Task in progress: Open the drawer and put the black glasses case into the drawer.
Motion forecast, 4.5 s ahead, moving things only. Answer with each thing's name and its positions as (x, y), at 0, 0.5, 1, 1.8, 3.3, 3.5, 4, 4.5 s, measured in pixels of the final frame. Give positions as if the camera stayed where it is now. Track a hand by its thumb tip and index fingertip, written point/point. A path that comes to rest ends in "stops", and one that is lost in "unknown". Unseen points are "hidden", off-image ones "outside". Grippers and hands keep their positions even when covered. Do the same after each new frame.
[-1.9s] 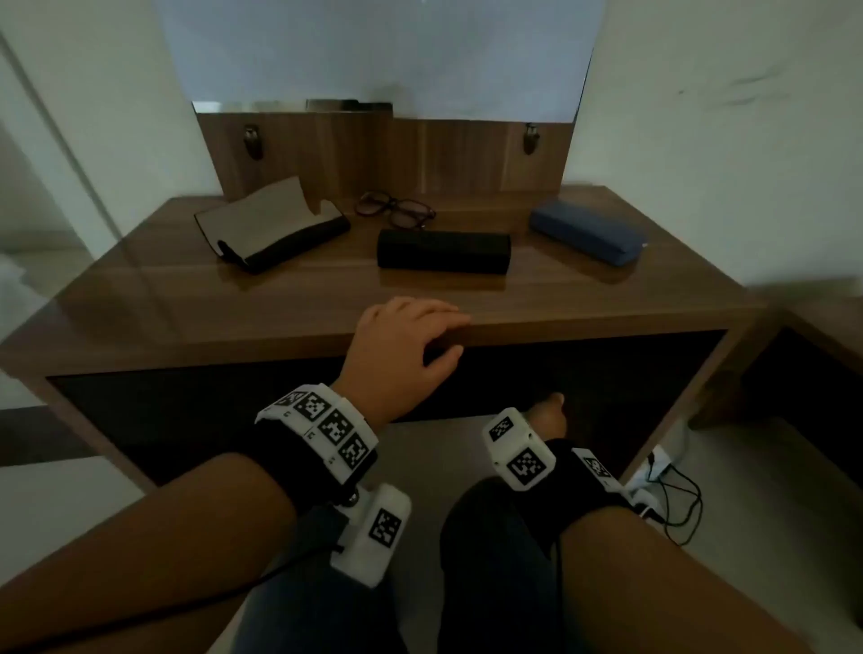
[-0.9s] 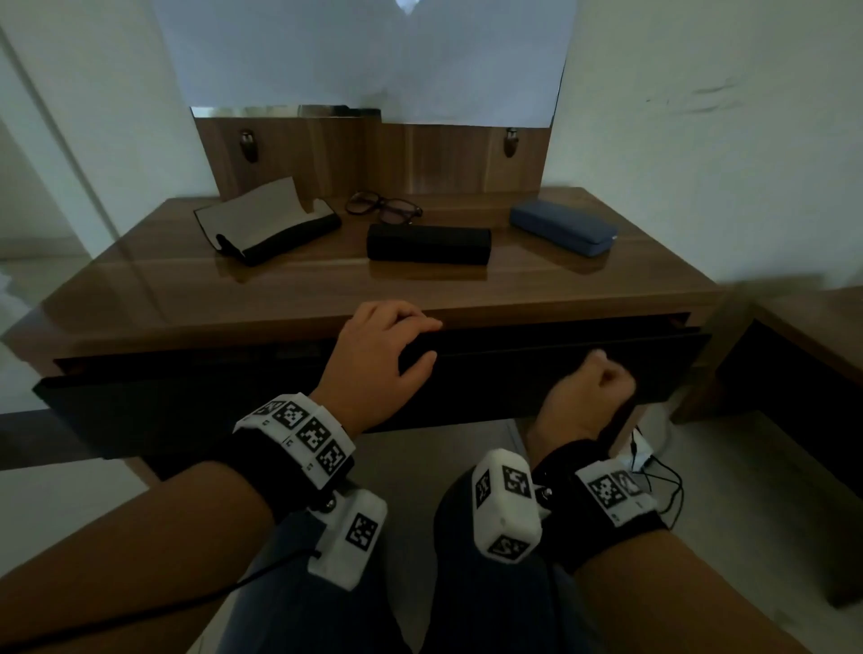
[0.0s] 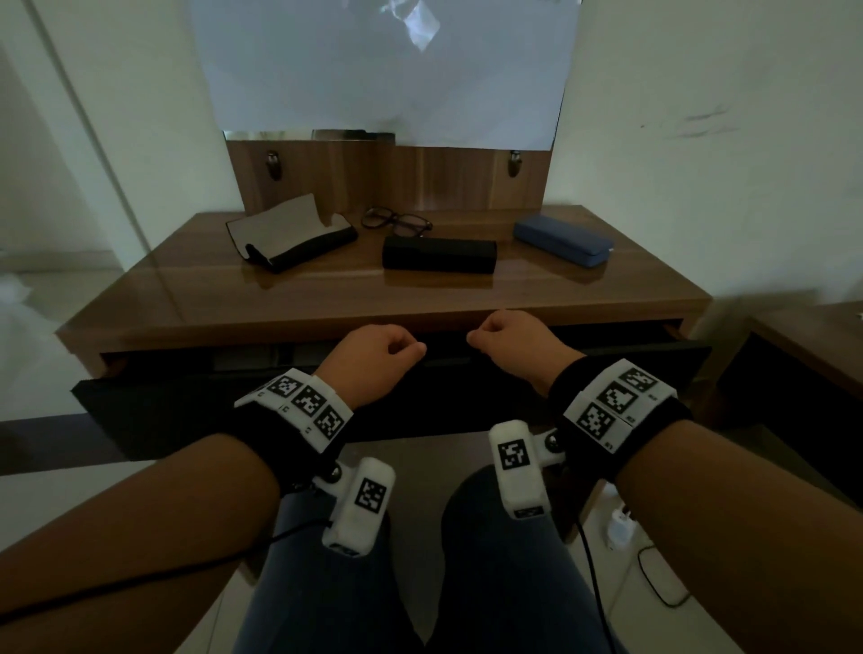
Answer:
wooden drawer with black front: (431, 401) (422, 426) (431, 463) (423, 521) stops
black glasses case: (440, 255) (440, 255) (440, 255) (439, 250) (446, 256) (451, 262) (463, 309) (453, 366)
left hand: (423, 342)/(423, 351) (432, 349)/(423, 374) (449, 392)/(436, 415) (414, 240)/(390, 223) (401, 245)/(375, 230) (408, 239)/(379, 234) (419, 277)/(408, 295) (403, 352)/(400, 360)
right hand: (466, 331)/(473, 343) (466, 353)/(477, 373) (474, 384)/(496, 408) (477, 244)/(488, 244) (483, 267)/(502, 240) (495, 269)/(506, 249) (520, 297)/(533, 313) (503, 354)/(526, 356)

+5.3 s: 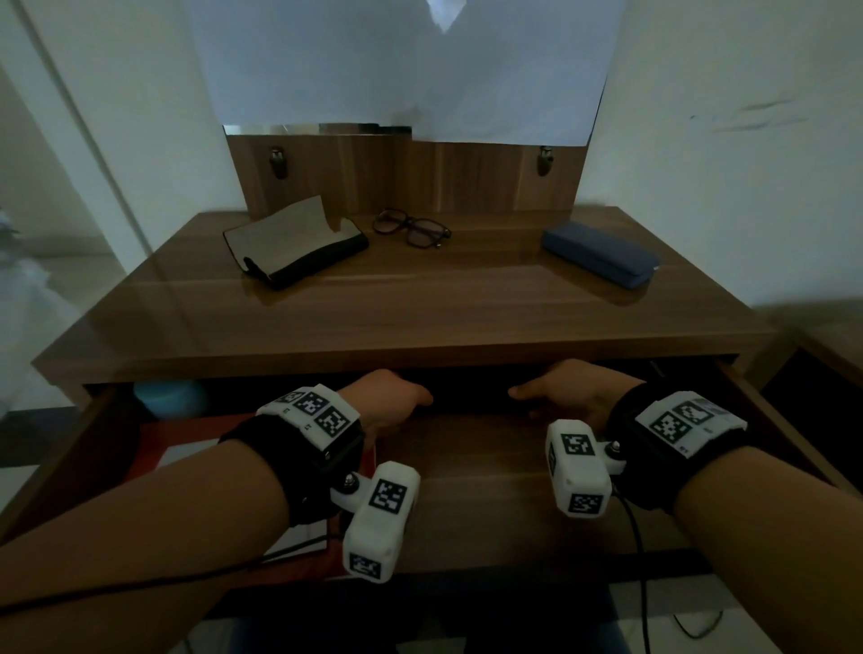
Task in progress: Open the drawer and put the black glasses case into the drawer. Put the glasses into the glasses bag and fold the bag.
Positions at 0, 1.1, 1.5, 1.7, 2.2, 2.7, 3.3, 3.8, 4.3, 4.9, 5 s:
black glasses case: (469, 398) (430, 396) (430, 396) (430, 396) (430, 396) (430, 396) hidden hidden hidden hidden hidden
dark-framed glasses: (411, 228) (411, 228) (411, 228) (411, 228) (411, 228) (410, 225) (402, 227) (398, 225) (396, 187) (363, 219) (366, 223)
black glasses bag with beige lining: (294, 243) (294, 243) (294, 243) (294, 243) (303, 239) (335, 239) (340, 245) (337, 244) (336, 243) (357, 247) (359, 246)
left hand: (430, 393)/(415, 398) (415, 270)/(421, 281) (361, 206)/(366, 217) (326, 187)/(329, 193) (269, 227)/(258, 233) (282, 217)/(287, 219) (287, 218)/(286, 231) (286, 217)/(289, 230) (278, 213)/(283, 227) (280, 228)/(266, 210) (300, 213)/(291, 213)
right hand: (512, 400)/(521, 403) (451, 270)/(453, 282) (444, 222)/(443, 230) (444, 214)/(446, 223) (442, 223)/(446, 225) (427, 221)/(434, 220) (406, 212)/(414, 219) (417, 216)/(417, 232) (398, 170)/(396, 177) (365, 198)/(361, 198) (369, 201)/(364, 202)

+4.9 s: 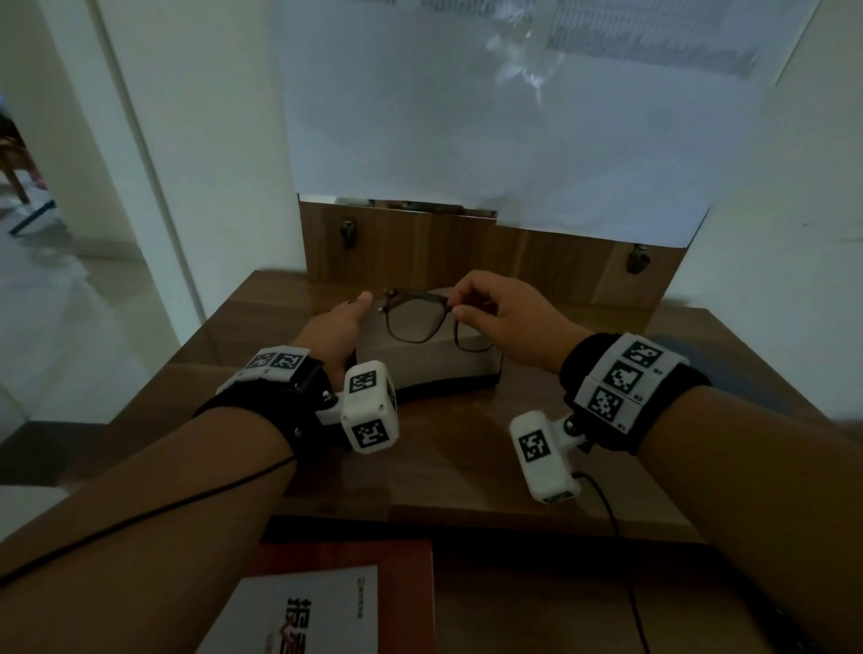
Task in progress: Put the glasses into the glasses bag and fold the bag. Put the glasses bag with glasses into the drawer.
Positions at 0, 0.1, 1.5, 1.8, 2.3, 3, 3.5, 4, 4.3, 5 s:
dark-framed glasses: (442, 320) (446, 327) (505, 347) (513, 319) (504, 324) (513, 335) hidden hidden hidden hidden
black glasses bag with beige lining: (431, 351) (440, 356) (523, 317) (525, 297) (515, 304) (532, 336) (532, 332) (555, 341) (572, 356) (626, 538)
left hand: (350, 321)/(335, 294) (376, 312)/(363, 303) (448, 275)/(454, 290) (442, 262)/(448, 280) (441, 269)/(458, 284) (492, 333)/(503, 313) (505, 361)/(484, 318) (505, 349)/(485, 327) (492, 350)/(494, 343) (531, 485)/(524, 499)
right hand: (455, 309)/(451, 308) (461, 315)/(455, 315) (563, 294)/(583, 257) (594, 291)/(558, 310) (527, 343)/(515, 328) (535, 347)/(526, 334) (537, 348)/(534, 334) (560, 341)/(562, 333) (609, 339)/(608, 334) (700, 501)/(700, 510)

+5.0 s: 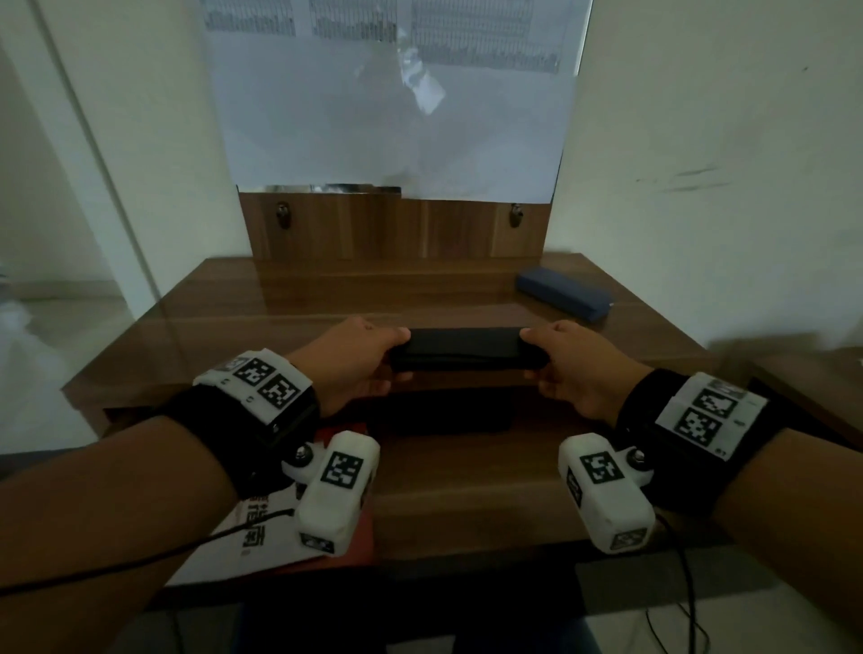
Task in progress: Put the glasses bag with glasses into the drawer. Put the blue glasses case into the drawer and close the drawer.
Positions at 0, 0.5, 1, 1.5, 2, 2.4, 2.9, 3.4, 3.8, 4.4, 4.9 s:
black glasses bag with beige lining: (467, 348) (471, 433) (460, 459) (454, 462) stops
blue glasses case: (564, 293) (564, 293) (564, 293) (564, 293) (564, 293) (564, 293) (563, 291) (562, 291) (564, 292) (545, 294) (518, 282)
left hand: (407, 329)/(406, 342) (416, 414)/(408, 424) (411, 434)/(390, 438) (418, 425)/(398, 438) (476, 315)/(470, 327) (507, 270)/(500, 282) (522, 249)/(528, 258) (530, 249)/(520, 265) (534, 249)/(520, 272) (514, 257)/(496, 270) (482, 250)/(473, 273)
right hand: (521, 331)/(525, 340) (528, 415)/(532, 422) (509, 430)/(519, 437) (498, 416)/(508, 426) (523, 325)/(521, 335) (575, 283)/(573, 287) (576, 287)/(615, 281) (571, 310)/(610, 293) (569, 310)/(600, 297) (570, 295)/(584, 292) (557, 291)/(561, 267)

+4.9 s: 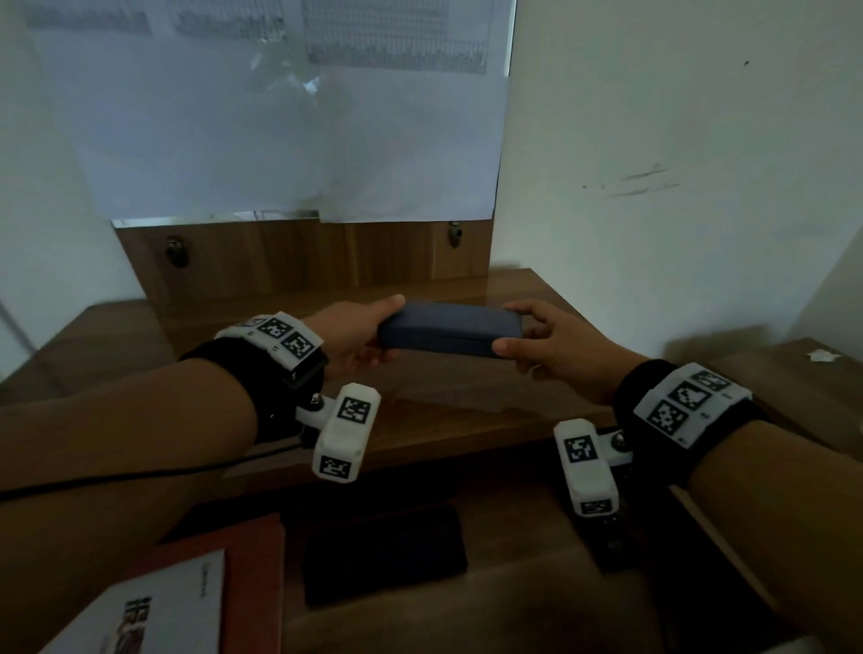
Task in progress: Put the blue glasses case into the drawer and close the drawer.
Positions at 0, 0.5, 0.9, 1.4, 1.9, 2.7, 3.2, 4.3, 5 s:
wooden drawer with black front: (405, 620) (405, 620) (405, 620) (405, 620) (405, 620) outside outside (335, 611) (339, 555)
blue glasses case: (450, 329) (395, 409) (387, 542) (393, 631) (390, 633) hidden hidden hidden hidden
left hand: (404, 296)/(397, 321) (332, 383)/(325, 405) (318, 525)/(310, 529) (316, 631)/(309, 627) (321, 621)/(309, 617) outside outside (371, 559)/(347, 434) (352, 503)/(339, 447)
right hand: (493, 345)/(498, 312) (446, 386)/(453, 402) (440, 518)/(451, 517) (432, 591)/(461, 588) (431, 587)/(458, 590) outside outside (372, 552)/(383, 431) (373, 505)/(386, 436)

